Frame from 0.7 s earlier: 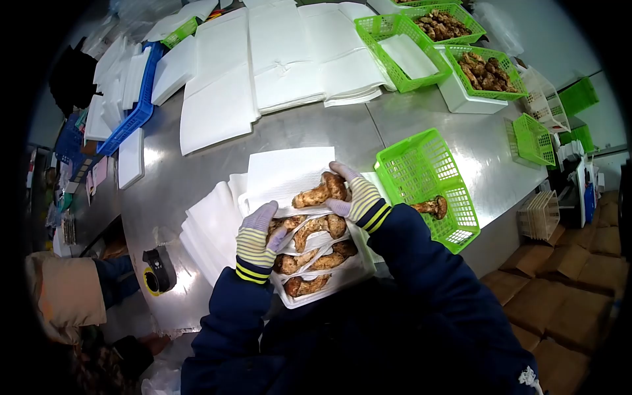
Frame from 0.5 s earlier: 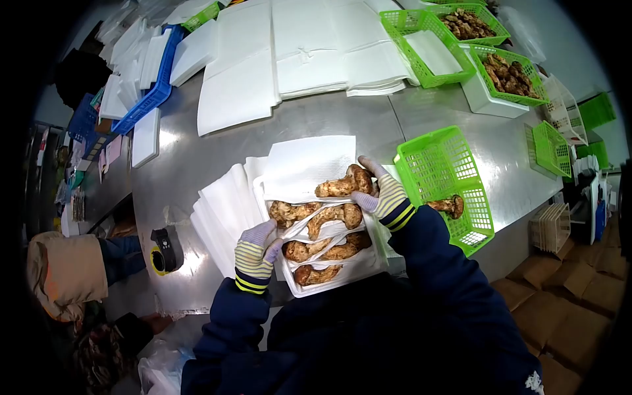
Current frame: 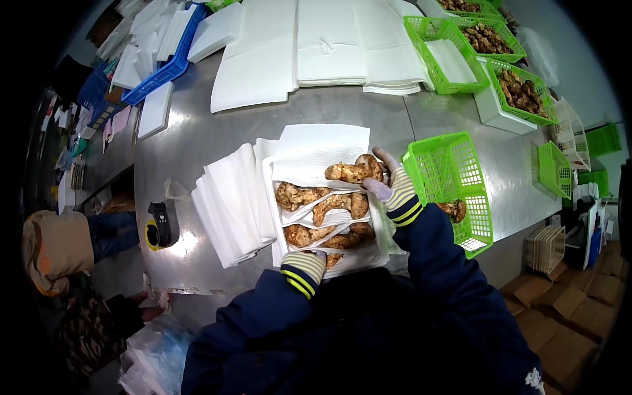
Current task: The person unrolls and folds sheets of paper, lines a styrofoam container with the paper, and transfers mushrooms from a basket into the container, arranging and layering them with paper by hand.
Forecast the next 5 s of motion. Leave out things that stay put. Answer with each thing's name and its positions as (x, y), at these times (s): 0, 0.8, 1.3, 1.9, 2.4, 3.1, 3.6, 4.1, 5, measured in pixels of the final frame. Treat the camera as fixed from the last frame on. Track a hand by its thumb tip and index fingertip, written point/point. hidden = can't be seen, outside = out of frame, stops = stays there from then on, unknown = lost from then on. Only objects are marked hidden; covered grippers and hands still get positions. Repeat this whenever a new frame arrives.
thick brown mushroom with dark cap: (355, 171) (364, 214) (307, 263) (303, 258) (310, 261) stops
brown mushroom with tapered stem: (330, 260) (269, 253) (245, 269) (260, 259) (270, 245) (335, 171) (334, 176) (337, 180) (345, 160)
left hand: (322, 270)/(316, 254) (267, 268)/(274, 249) (240, 274)/(248, 263) (257, 266)/(261, 252) (265, 250)/(271, 240) (301, 183)/(297, 163) (316, 175)/(316, 167) (318, 172)/(317, 169) (338, 172)/(336, 156)
right hand: (364, 182)/(375, 149) (374, 220)/(353, 195) (308, 256)/(292, 253) (312, 276)/(295, 262) (327, 255)/(311, 243) (365, 189)/(357, 164) (351, 185)/(352, 157) (347, 170)/(357, 153) (349, 175)/(349, 146)

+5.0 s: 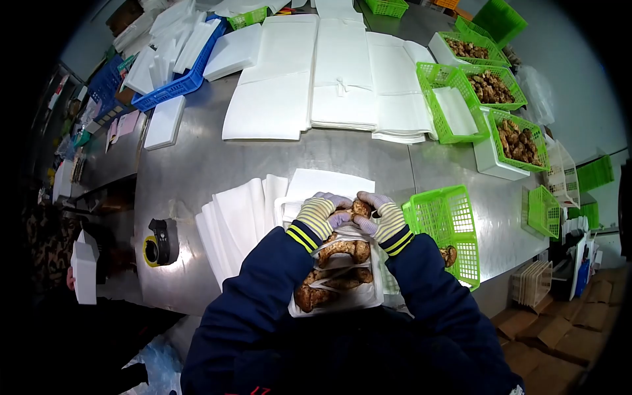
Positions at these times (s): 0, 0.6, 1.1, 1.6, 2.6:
brown mushroom with tapered stem: (354, 210) (345, 223) stops
white paper liner sheet: (331, 190) (330, 195) (330, 194) (334, 191) (331, 203)
left hand: (347, 221)/(346, 206) (326, 226)/(331, 218) (326, 228)/(330, 219) (321, 218)/(318, 201) (307, 219)/(309, 210)
right hand: (357, 225)/(359, 198) (357, 237)/(355, 220) (356, 237)/(356, 214) (364, 229)/(369, 203) (360, 203)/(369, 184)

